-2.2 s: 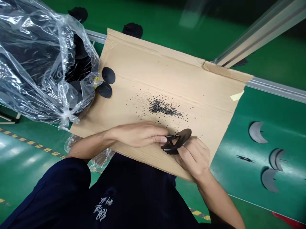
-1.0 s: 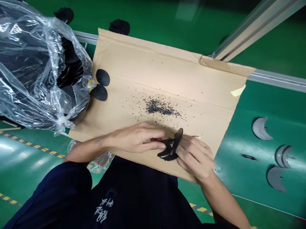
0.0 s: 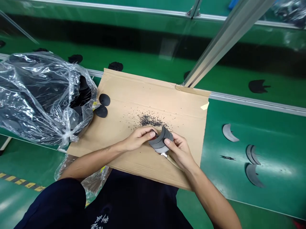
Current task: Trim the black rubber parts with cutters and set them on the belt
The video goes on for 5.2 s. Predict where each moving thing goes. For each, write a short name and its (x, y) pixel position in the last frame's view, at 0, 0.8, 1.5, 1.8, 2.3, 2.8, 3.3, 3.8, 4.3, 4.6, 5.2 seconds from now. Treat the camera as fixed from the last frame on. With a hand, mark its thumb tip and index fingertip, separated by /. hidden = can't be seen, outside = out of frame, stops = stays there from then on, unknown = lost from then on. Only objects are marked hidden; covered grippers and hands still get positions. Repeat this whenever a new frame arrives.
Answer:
cutters with cream handles: (169, 158) (169, 158) (169, 158) (169, 158) (169, 158) (169, 158) (169, 158) (169, 158) (169, 158) (169, 158) (175, 150)
black curved segmented part: (161, 141) (169, 131) (170, 133) (169, 133) (167, 135) (167, 136) (164, 141) (161, 148) (161, 149) (159, 138) (153, 131)
black oval piece: (101, 111) (100, 107) (159, 120) (158, 125) (158, 133) (158, 134) (157, 138) (153, 145) (151, 146) (148, 136) (142, 128)
left hand: (157, 132)/(156, 138) (102, 114)/(107, 113) (157, 119)/(152, 110) (156, 125)/(154, 117) (158, 131)/(156, 125) (158, 132)/(157, 127) (160, 143)/(163, 132) (162, 149)/(167, 141) (162, 157)/(166, 144) (157, 140)/(163, 133) (150, 127)/(152, 121)
right hand: (163, 138)/(162, 139) (171, 132)/(167, 126) (171, 133)/(168, 128) (168, 132)/(166, 130) (164, 136)/(164, 134) (163, 137)/(162, 134) (165, 142)/(160, 138) (164, 146)/(157, 143) (161, 149)/(156, 146) (160, 155)/(161, 134) (176, 154)/(174, 144)

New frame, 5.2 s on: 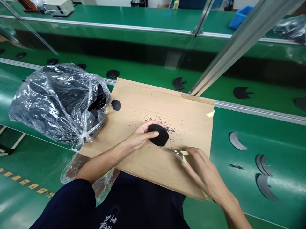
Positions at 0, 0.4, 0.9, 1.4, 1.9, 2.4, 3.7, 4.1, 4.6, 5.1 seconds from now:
cutters with cream handles: (183, 156) (183, 152) (179, 147) (179, 146) (171, 140) (168, 140) (195, 136) (198, 138) (197, 135) (197, 135)
black curved segmented part: (162, 136) (167, 142) (163, 141) (162, 141) (153, 129) (154, 132) (150, 75) stops
black oval piece: (154, 132) (159, 140) (156, 139) (156, 139) (153, 128) (152, 132) (146, 75) (144, 74) stops
black oval piece: (116, 105) (116, 105) (116, 105) (116, 105) (116, 105) (116, 105) (116, 105) (116, 105) (116, 105) (132, 105)
black curved segmented part: (179, 83) (179, 83) (179, 83) (179, 83) (179, 83) (179, 83) (179, 83) (191, 77) (179, 141) (188, 141)
left hand: (160, 132)/(161, 127) (164, 144)/(170, 139) (163, 143)/(169, 138) (159, 139)/(172, 138) (155, 125)/(155, 120) (154, 127)/(156, 122) (148, 74)/(146, 71) (181, 71)/(181, 67) (156, 126)/(159, 124) (129, 108)/(132, 105)
right hand: (183, 160)/(181, 150) (180, 154)/(180, 143) (177, 148)/(177, 138) (178, 144)/(180, 135) (168, 142)/(173, 132) (169, 141)/(168, 134) (194, 137)/(195, 130) (196, 137)/(196, 131) (173, 139)/(170, 130) (179, 138)/(174, 131)

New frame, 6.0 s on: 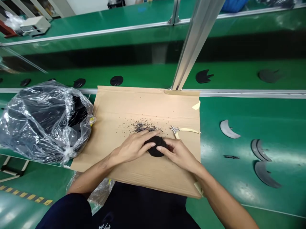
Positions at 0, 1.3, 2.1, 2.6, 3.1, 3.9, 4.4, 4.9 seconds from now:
cutters with cream handles: (179, 131) (179, 131) (174, 132) (164, 137) (156, 142) (159, 138) (167, 130) (148, 138)
black oval piece: (153, 144) (148, 148) (139, 141) (137, 142) (139, 144) (141, 137) (133, 127) (133, 131)
black curved segmented part: (160, 148) (158, 151) (149, 140) (148, 142) (148, 145) (148, 141) (137, 129) (136, 131)
left hand: (154, 143)/(161, 131) (154, 151)/(161, 139) (148, 142)/(152, 135) (146, 141)/(149, 136) (145, 142)/(150, 138) (146, 138)/(151, 133) (132, 123)/(134, 121) (135, 124)/(137, 126)
right hand: (156, 146)/(159, 151) (160, 149)/(151, 140) (169, 141)/(172, 123) (167, 142)/(163, 131) (161, 147)/(156, 135) (162, 140)/(160, 131) (174, 133)/(171, 127) (151, 141)/(148, 129)

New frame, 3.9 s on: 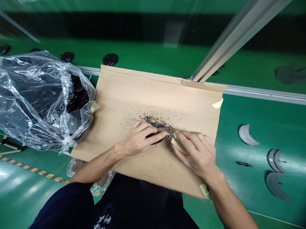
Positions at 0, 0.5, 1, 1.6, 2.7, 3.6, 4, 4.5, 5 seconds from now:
cutters with cream handles: (175, 141) (185, 132) (165, 140) (165, 142) (197, 134) stops
black oval piece: (151, 135) (143, 123) (144, 128) (146, 134) (140, 67) stops
black curved segmented part: (158, 139) (147, 124) (146, 128) (147, 133) (146, 67) stops
black curved segmented part: (218, 71) (218, 71) (218, 71) (218, 71) (218, 71) (181, 106) (162, 124) (174, 155) (184, 138)
left hand: (157, 136)/(164, 132) (143, 118)/(144, 115) (147, 120)/(148, 122) (151, 125)/(149, 127) (144, 64)/(146, 64) unknown
right hand: (175, 141)/(174, 131) (192, 135)/(188, 128) (164, 142)/(164, 128) (165, 145)/(161, 134) (196, 136)/(196, 128) (183, 143)/(191, 132) (179, 146)/(186, 135) (182, 158)/(179, 156) (187, 132)/(188, 134)

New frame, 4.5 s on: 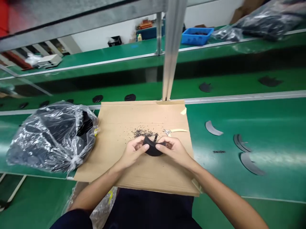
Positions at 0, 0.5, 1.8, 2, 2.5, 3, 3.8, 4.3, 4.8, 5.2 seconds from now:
cutters with cream handles: (172, 132) (172, 132) (172, 132) (172, 132) (172, 132) (172, 132) (172, 132) (171, 128) (158, 143) (159, 145)
black curved segmented part: (153, 147) (161, 135) (156, 146) (155, 147) (154, 147) (154, 158) (149, 145) (148, 142) (148, 144) (148, 147)
black oval piece: hidden hidden (147, 135) (151, 142) (148, 146) (148, 159) (142, 148) (143, 143) (143, 145) (143, 148)
left hand: (150, 144)/(151, 142) (92, 122)/(96, 123) (145, 133)/(144, 126) (149, 140)/(150, 134) (152, 148)/(153, 137) (150, 153)/(155, 147) (149, 147)/(152, 139) (146, 142)/(148, 136) stops
right hand: (154, 143)/(157, 147) (160, 131)/(164, 134) (155, 141)/(159, 145) (153, 144)/(155, 146) (154, 147)/(151, 147) (156, 151)/(151, 153) (156, 149)/(155, 137) (169, 131)/(164, 125) (160, 147)/(153, 131) (160, 148)/(153, 134)

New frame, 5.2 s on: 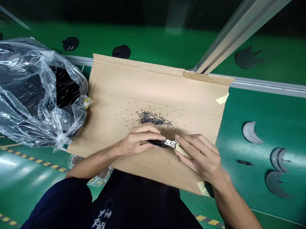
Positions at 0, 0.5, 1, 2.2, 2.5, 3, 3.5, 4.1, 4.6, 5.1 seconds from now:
cutters with cream handles: (177, 147) (176, 141) (175, 144) (190, 131) (195, 129) (198, 131) stops
black oval piece: (117, 52) (117, 52) (117, 52) (117, 52) (117, 52) (117, 52) (112, 52) (109, 50) (106, 47) (106, 47)
black curved segmented part: (122, 52) (122, 52) (122, 52) (122, 52) (122, 52) (122, 52) (117, 51) (114, 49) (112, 47) (112, 47)
black curved segmented part: (161, 144) (156, 135) (152, 132) (160, 122) (159, 118) (162, 50) (173, 51) stops
black oval piece: (153, 142) (151, 135) (151, 130) (150, 122) (149, 122) (153, 48) (166, 52) stops
black curved segmented part: (248, 58) (248, 58) (248, 58) (248, 58) (248, 58) (248, 58) (248, 58) (248, 58) (225, 65) (166, 80)
left hand: (159, 145)/(168, 138) (158, 137)/(168, 134) (154, 126)/(153, 121) (153, 120)/(149, 117) (150, 118)/(148, 113) (161, 41)/(160, 40) (143, 49)/(140, 42) unknown
right hand: (176, 148)/(175, 135) (175, 140)/(173, 128) (171, 144)/(176, 129) (188, 133)/(190, 124) (193, 131)/(197, 122) (193, 127)/(195, 120) (196, 130)/(197, 126) (193, 131)/(197, 127) (190, 134)/(197, 130) (197, 138)/(198, 121)

